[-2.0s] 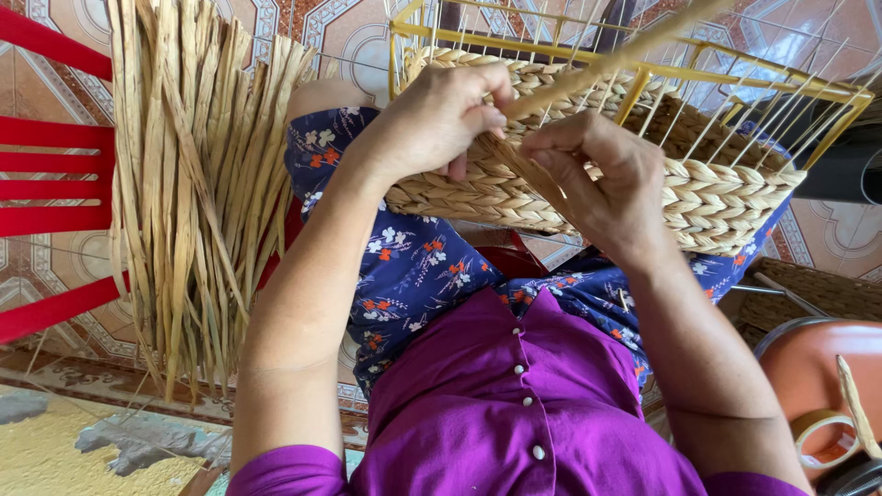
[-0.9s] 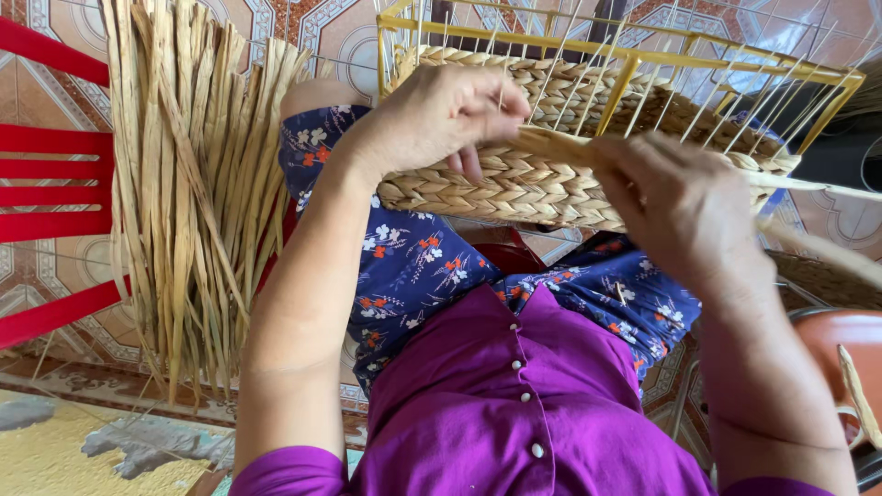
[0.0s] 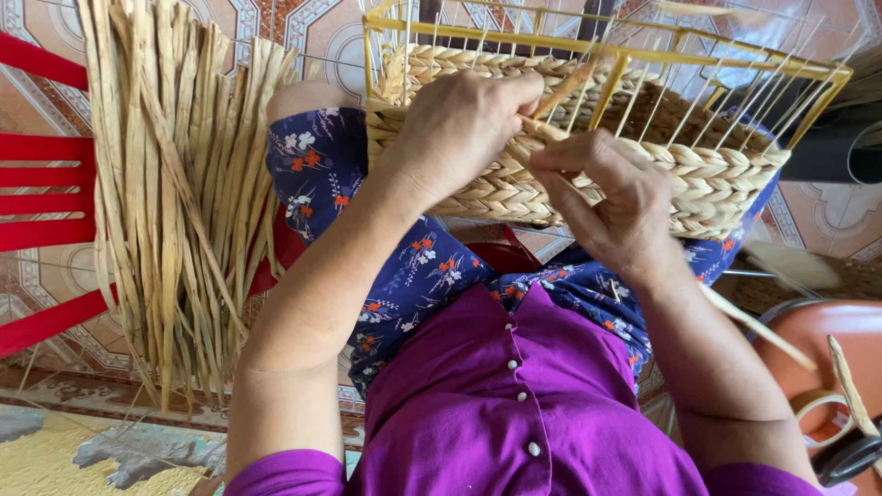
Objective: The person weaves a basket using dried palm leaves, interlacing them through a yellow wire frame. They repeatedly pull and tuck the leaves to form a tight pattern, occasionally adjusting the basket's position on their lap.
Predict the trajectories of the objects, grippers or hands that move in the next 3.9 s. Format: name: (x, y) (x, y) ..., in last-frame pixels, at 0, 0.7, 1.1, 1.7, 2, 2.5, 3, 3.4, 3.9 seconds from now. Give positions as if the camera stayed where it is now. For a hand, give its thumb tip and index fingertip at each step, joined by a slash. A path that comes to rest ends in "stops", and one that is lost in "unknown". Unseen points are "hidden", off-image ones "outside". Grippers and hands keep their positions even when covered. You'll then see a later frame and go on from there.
dried palm leaf weaving strands: (551, 135) (588, 138) (565, 166) (590, 92) (610, 118) (614, 145) (625, 140) (626, 82) (627, 143)
left hand: (519, 103)/(518, 111) (485, 83)/(484, 76) (527, 111)/(529, 108) (520, 103)/(517, 103) (537, 104)/(536, 102) (520, 81)/(517, 68) (581, 132)/(568, 127) (543, 116)/(541, 100) (563, 125)/(571, 123)
right hand: (539, 170)/(546, 147) (612, 160)/(628, 158) (585, 181)/(584, 168) (557, 122)/(552, 119) (630, 108)/(643, 70) (645, 166)/(659, 164) (666, 148)/(672, 128) (580, 104)/(578, 93) (653, 154)/(685, 145)

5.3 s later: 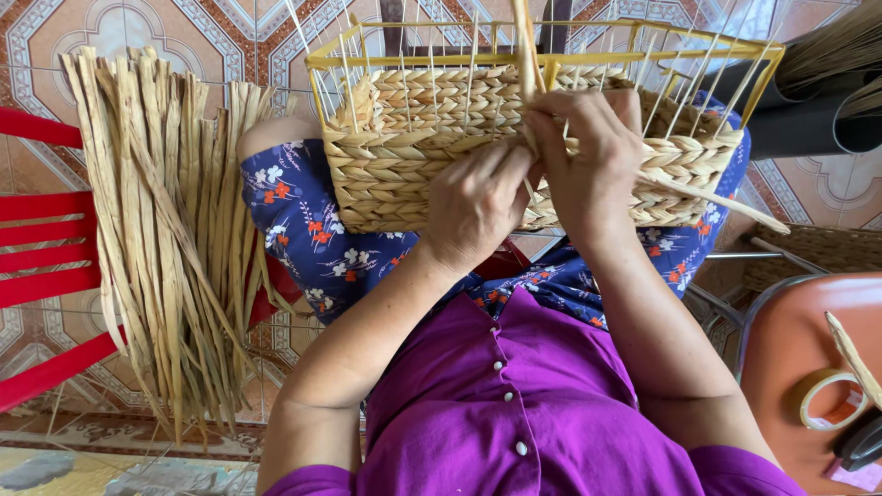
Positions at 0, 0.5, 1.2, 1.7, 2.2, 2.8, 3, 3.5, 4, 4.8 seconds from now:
woven basket with yellow wire frame: (531, 135) (533, 137) (537, 135) (539, 133) (534, 139) (516, 139) stops
dried palm leaf weaving strands: (531, 90) (520, 96) (509, 73) (525, 71) (588, 122) (644, 150) (644, 150) (604, 134) (584, 76) (602, 154)
left hand: (531, 167)/(528, 157) (526, 138)/(518, 138) (529, 122)/(530, 121) (537, 119)/(535, 119) (331, 133)/(320, 114) (347, 141)/(336, 116) (465, 153)/(483, 131) (518, 140)/(530, 128) (527, 132)/(524, 127) (565, 148)/(564, 134)
right hand: (532, 116)/(541, 104) (552, 136)/(540, 101) (558, 106)/(552, 86) (582, 126)/(577, 99) (599, 134)/(601, 128) (857, 187)/(867, 181) (741, 212)/(774, 188) (640, 151)/(637, 134) (552, 132)/(546, 126) (613, 156)/(633, 149)

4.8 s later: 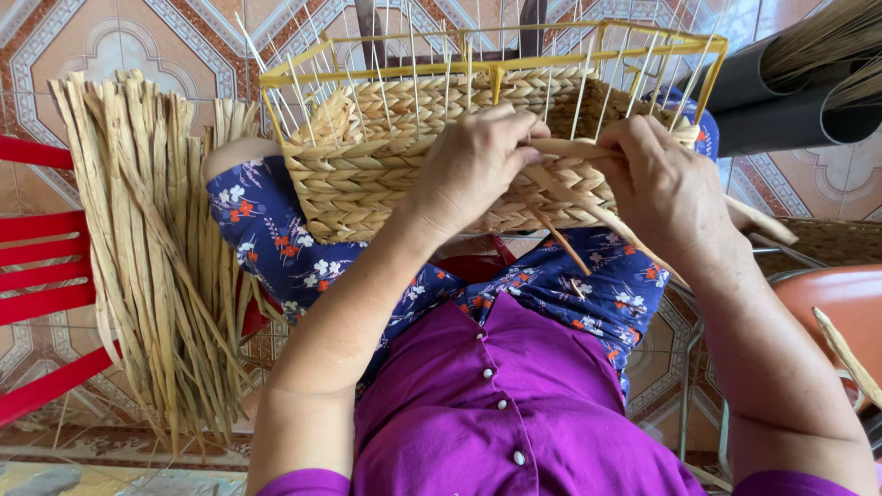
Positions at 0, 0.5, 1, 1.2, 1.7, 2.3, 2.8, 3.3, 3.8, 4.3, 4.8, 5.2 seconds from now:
woven basket with yellow wire frame: (489, 141) (493, 141) (486, 131) (485, 135) (487, 136) (484, 135) (479, 137) (484, 141) (479, 138) (472, 140) stops
dried palm leaf weaving strands: (586, 150) (550, 172) (567, 170) (555, 165) (589, 72) (604, 127) (609, 146) (601, 168) (609, 179) (599, 145) (582, 96) (613, 166)
left hand: (545, 146)/(543, 132) (528, 134)/(534, 130) (529, 111)/(524, 104) (523, 113)/(522, 111) (532, 128)/(520, 127) (539, 118)/(540, 129) (494, 123)/(504, 98) (290, 167)/(274, 136) (416, 168)/(416, 138) (557, 145)/(550, 140) (535, 134)/(531, 129) (551, 126)/(559, 136)
right hand: (593, 153)/(612, 145) (554, 152)/(557, 151) (577, 195)/(616, 136) (535, 198)/(525, 161) (570, 136)/(558, 122) (590, 147)/(607, 111) (632, 166)/(640, 151) (680, 168)/(675, 137) (645, 204)/(656, 195) (643, 150)/(646, 146) (566, 140)/(564, 133) (618, 172)/(644, 161)

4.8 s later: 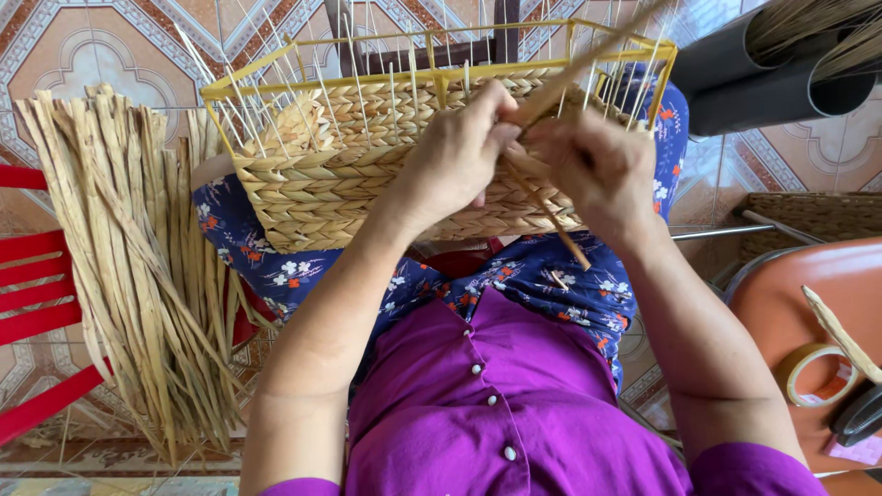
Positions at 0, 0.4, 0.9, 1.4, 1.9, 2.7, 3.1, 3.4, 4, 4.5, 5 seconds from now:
dried palm leaf weaving strands: (558, 90) (594, 159) (589, 144) (605, 87) (628, 131) (637, 134) (617, 153) (646, 91) (620, 133) (617, 134) (626, 140)
left hand: (512, 131)/(508, 127) (527, 123)/(536, 132) (533, 122)/(535, 108) (547, 128)/(541, 132) (561, 120)/(559, 124) (559, 140)/(564, 113) (591, 158)/(597, 146) (575, 129)/(566, 123) (581, 118)/(587, 121) (578, 110)/(572, 95) (618, 127)/(600, 127)
right hand: (541, 137)/(539, 130) (598, 165)/(624, 153) (555, 199)/(569, 151) (587, 151)/(580, 132) (565, 156)/(582, 144) (601, 200)/(635, 144) (622, 148)/(646, 152) (609, 148)/(605, 140) (634, 136)/(653, 111) (640, 144)/(659, 133) (662, 143)/(661, 138)

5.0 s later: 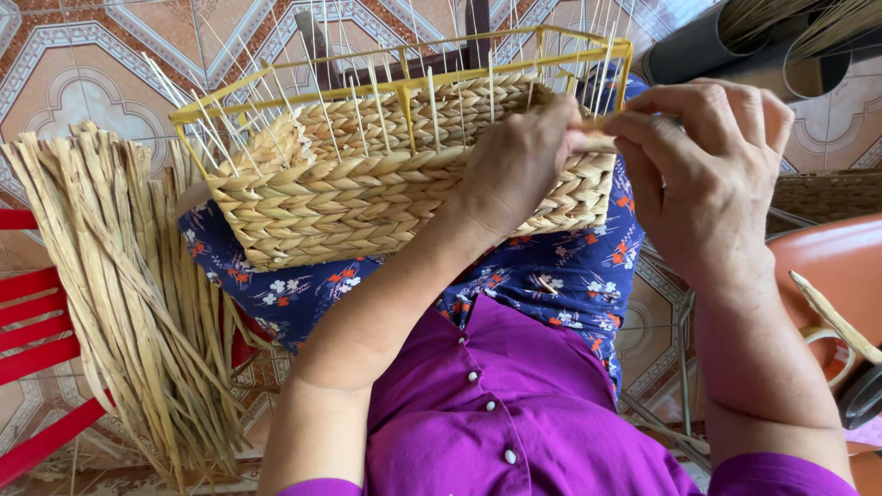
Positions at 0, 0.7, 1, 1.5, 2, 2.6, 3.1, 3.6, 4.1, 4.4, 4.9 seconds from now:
woven basket with yellow wire frame: (411, 154) (408, 152) (414, 147) (409, 151) (414, 145) (410, 147) (414, 143) (415, 145) (408, 150) (424, 168) (444, 156)
dried palm leaf weaving strands: (595, 135) (620, 121) (617, 135) (609, 142) (624, 93) (629, 137) (645, 124) (626, 105) (643, 149) (638, 131) (653, 131)
left hand: (586, 123)/(568, 124) (580, 125)/(581, 124) (586, 116)/(587, 116) (600, 153)/(603, 146) (585, 110)/(582, 104) (603, 108)/(606, 116) (587, 120)/(604, 69) (619, 147)/(599, 142) (602, 108)/(597, 108) (611, 130)/(619, 93) (86, 229)/(57, 241)
right hand: (621, 137)/(619, 132) (633, 121)/(657, 99) (628, 135)/(654, 122) (604, 157)/(609, 139) (607, 79)/(607, 93) (637, 127)/(656, 120) (678, 177)/(685, 160) (633, 73)/(671, 54) (690, 179)/(665, 171) (683, 88)/(670, 94) (735, 143)/(708, 134)

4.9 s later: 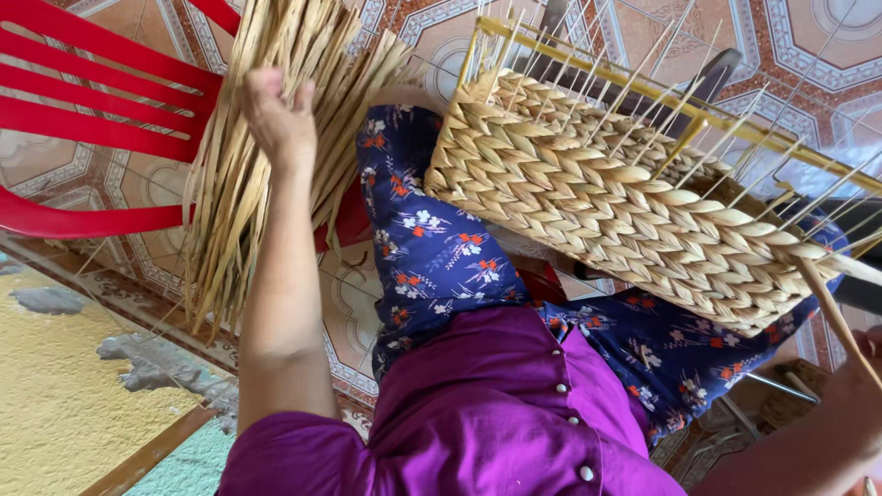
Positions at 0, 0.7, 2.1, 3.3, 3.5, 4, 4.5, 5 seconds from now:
woven basket with yellow wire frame: (641, 193) (611, 184) (644, 175) (656, 173) (657, 172) (633, 162) (636, 165) (626, 164)
dried palm leaf weaving strands: (834, 282) (819, 248) (829, 320) outside (869, 227) (837, 283) (845, 287) hidden
long dried palm leaf strip: hidden (558, 134) (868, 287) outside outside (858, 316) (864, 322) outside
left hand: (307, 70)/(282, 65) (471, 189)/(471, 190) (793, 258)/(802, 247) (818, 265)/(814, 247) (831, 259)/(824, 242) (838, 228)/(819, 233) (827, 232)/(838, 228) (846, 235)/(851, 216)
right hand: outside outside (832, 263)/(851, 252) (862, 262)/(868, 245) outside (847, 234)/(853, 227) (881, 302)/outside (842, 228)/(846, 216)

